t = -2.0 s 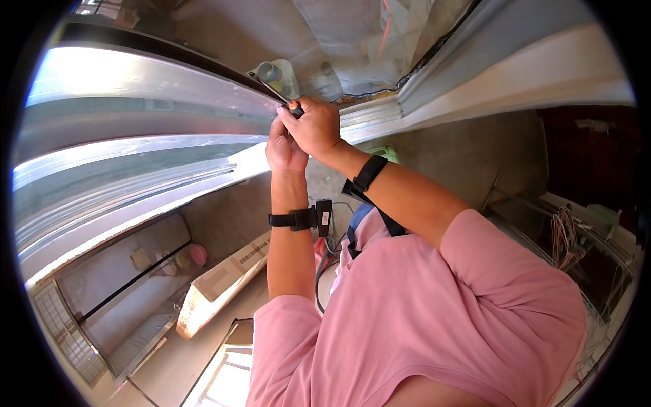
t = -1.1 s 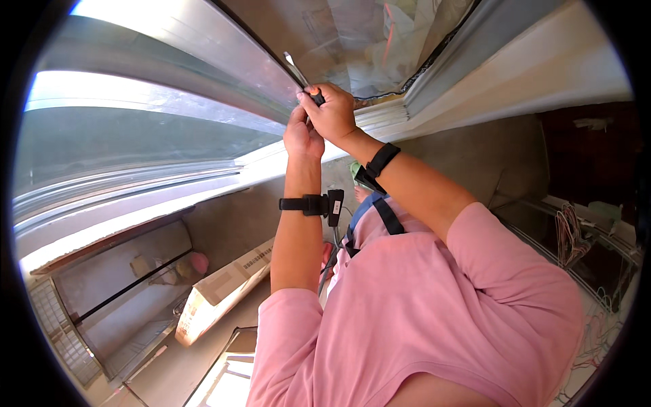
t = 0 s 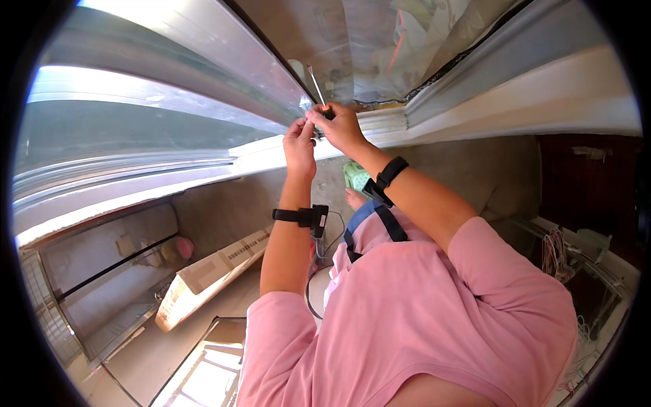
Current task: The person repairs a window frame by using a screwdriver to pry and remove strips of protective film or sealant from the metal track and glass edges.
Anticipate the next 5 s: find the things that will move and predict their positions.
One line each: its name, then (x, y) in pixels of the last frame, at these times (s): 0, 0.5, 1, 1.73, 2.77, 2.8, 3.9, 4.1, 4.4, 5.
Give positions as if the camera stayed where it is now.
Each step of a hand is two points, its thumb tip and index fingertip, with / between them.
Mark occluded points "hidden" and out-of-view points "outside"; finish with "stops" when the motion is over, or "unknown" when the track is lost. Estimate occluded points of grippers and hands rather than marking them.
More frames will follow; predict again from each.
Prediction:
flathead screwdriver with black and orange handle: (323, 104) (327, 112) (346, 133) (356, 135) (367, 161) (366, 164) (366, 143) (366, 134) (392, 132) (372, 133)
clear bluish strip of protective film: (305, 105) (309, 109) (321, 126) (336, 134) (329, 127) (329, 129) hidden hidden hidden hidden
left hand: (309, 119)/(312, 120) (304, 109)/(312, 113) (325, 135)/(330, 140) (335, 146)/(335, 147) (333, 137)/(337, 139) (334, 140)/(338, 142) (318, 229)/(314, 235) (316, 167)/(312, 165) (304, 107)/(299, 107) (294, 105)/(303, 102)
right hand: (309, 114)/(313, 117) (315, 121)/(320, 127) (335, 141)/(337, 147) (344, 144)/(347, 147) (360, 172)/(365, 177) (360, 174)/(365, 178) (362, 157)/(362, 155) (364, 149)/(363, 142) (387, 147)/(385, 138) (373, 152)/(368, 139)

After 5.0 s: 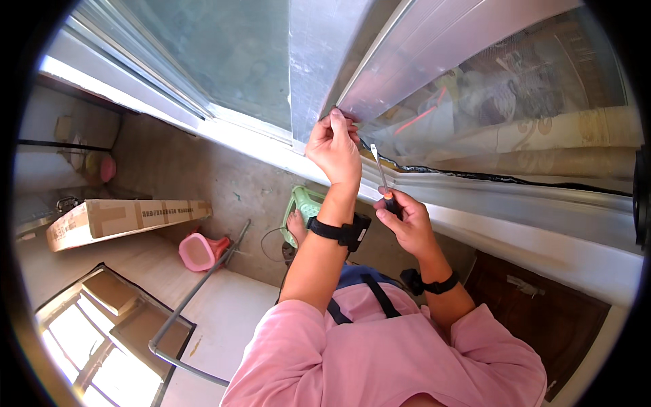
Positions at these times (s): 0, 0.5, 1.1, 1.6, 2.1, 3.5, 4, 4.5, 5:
flathead screwdriver with black and orange handle: (388, 191) (384, 191) (381, 195) (380, 195) (383, 192) (398, 201) stops
left hand: (336, 110)/(345, 114) (334, 111)/(342, 117) (332, 110)/(340, 116) (330, 112)/(337, 119) (330, 112)/(337, 117) (354, 124)/(362, 124) (359, 126)/(363, 123) (352, 125)/(360, 125) (354, 125)/(358, 129)
right hand: (378, 211)/(379, 194) (375, 211)/(376, 194) (374, 215)/(375, 197) (373, 217)/(373, 197) (375, 214)/(376, 195) (390, 221)/(392, 202) stops

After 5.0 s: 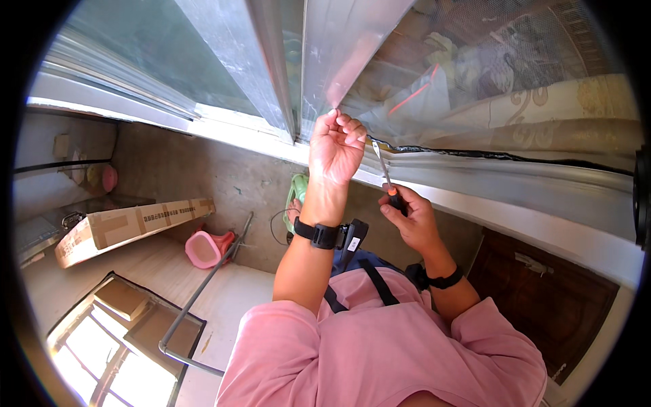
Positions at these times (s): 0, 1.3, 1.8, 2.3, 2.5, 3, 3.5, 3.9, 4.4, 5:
flathead screwdriver with black and orange handle: (391, 187) (370, 184) (351, 152) (345, 152) (341, 153) (339, 156) stops
left hand: (331, 111)/(334, 116) (322, 140)/(317, 139) (324, 125)/(328, 122) (328, 122)/(322, 117) (326, 123)/(323, 122) (324, 124)/(320, 121) (325, 124)/(321, 117) (317, 122)/(317, 115) (322, 129)/(321, 121) (318, 127)/(318, 121)
right hand: (383, 208)/(384, 189) (375, 206)/(375, 180) (363, 172)/(358, 149) (357, 174)/(353, 150) (352, 172)/(349, 149) (347, 179)/(345, 152) (346, 179)/(347, 153) (337, 173)/(339, 147) (343, 178)/(343, 154) (341, 177)/(343, 152)

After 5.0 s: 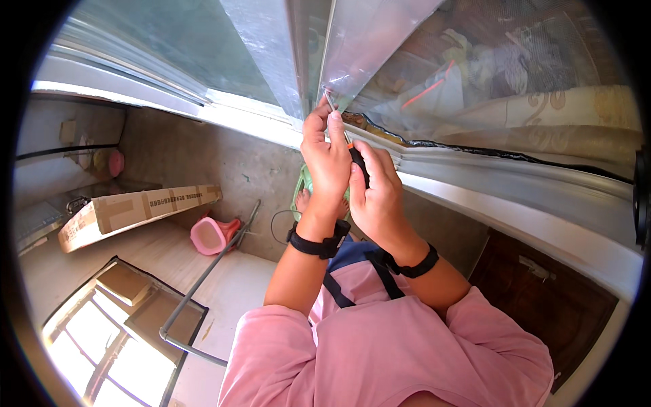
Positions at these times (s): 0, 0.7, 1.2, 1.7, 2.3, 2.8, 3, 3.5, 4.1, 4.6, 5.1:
flathead screwdriver with black and orange handle: (350, 144) (349, 147) (349, 141) (397, 182) (392, 186) (392, 189) (392, 189) (391, 193) (391, 191) (400, 185) (463, 219)
left hand: (333, 116)/(333, 110) (332, 121)/(333, 111) (328, 116)/(326, 110) (319, 92)/(316, 88) (321, 93)/(319, 92) (322, 94)/(315, 91) (319, 90)/(316, 87) (318, 100)/(314, 98) (321, 90)/(334, 102) (311, 117)/(298, 112) (176, 152)/(157, 145)
right hand: (355, 168)/(359, 142) (357, 169)/(358, 143) (358, 164)/(360, 138) (405, 200)/(404, 181) (401, 204)/(401, 185) (402, 207)/(402, 189) (402, 208)/(402, 189) (400, 211)/(400, 193) (399, 210)/(400, 191) (404, 207)/(407, 184) (466, 240)/(470, 221)

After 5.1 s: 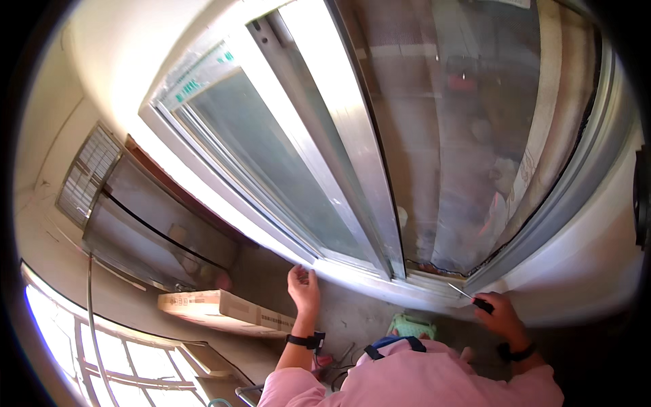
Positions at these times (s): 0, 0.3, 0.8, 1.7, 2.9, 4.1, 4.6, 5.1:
flathead screwdriver with black and orange handle: (472, 299) (488, 293) (545, 280) (265, 133) (275, 133) (271, 134) stops
left hand: (312, 271)/(301, 266) (275, 243)/(263, 237) (144, 205)/(136, 202) (256, 103)/(273, 103) (266, 104)/(278, 109) (263, 100)/(283, 105) stops
right hand: (477, 312)/(477, 299) (497, 315)/(496, 295) (543, 324)/(543, 292) (264, 173)/(262, 135) (273, 170)/(272, 134) (275, 172)/(264, 130) (277, 167)/(258, 120) (280, 169)/(262, 123)

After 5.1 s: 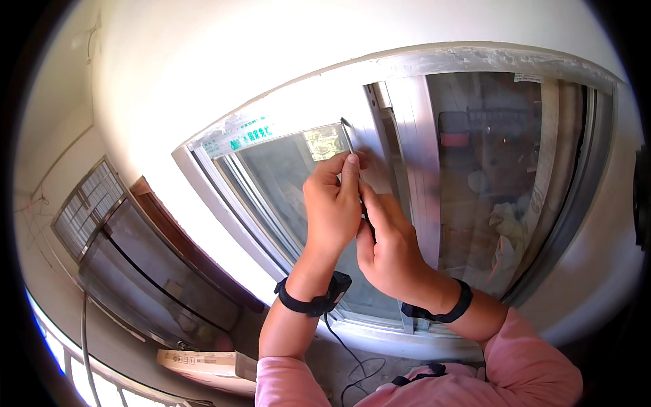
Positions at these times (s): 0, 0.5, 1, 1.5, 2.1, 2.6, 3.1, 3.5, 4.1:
flathead screwdriver with black and orange handle: (360, 189) (353, 174) (444, 224) (452, 232) (451, 239) (457, 240) (459, 243) (468, 246) (455, 254)
protective film strip with green lettering: (256, 131) (256, 131) (256, 131) (265, 127) (262, 127) (259, 131) (249, 131) (235, 138) (240, 135)
left hand: (351, 155)/(360, 161) (345, 137)/(359, 149) (327, 124)/(330, 113) (325, 116)/(330, 107) (325, 113)/(329, 107) (311, 114)/(310, 110) (314, 117)/(314, 119) (292, 113)/(288, 121) (303, 111)/(289, 126)
right hand: (366, 223)/(362, 179) (359, 213)/(357, 163) (435, 260)/(441, 224) (451, 267)/(456, 232) (448, 273)/(452, 240) (454, 273)/(458, 241) (456, 278)/(459, 247) (465, 280)/(469, 249) (455, 283)/(455, 256)

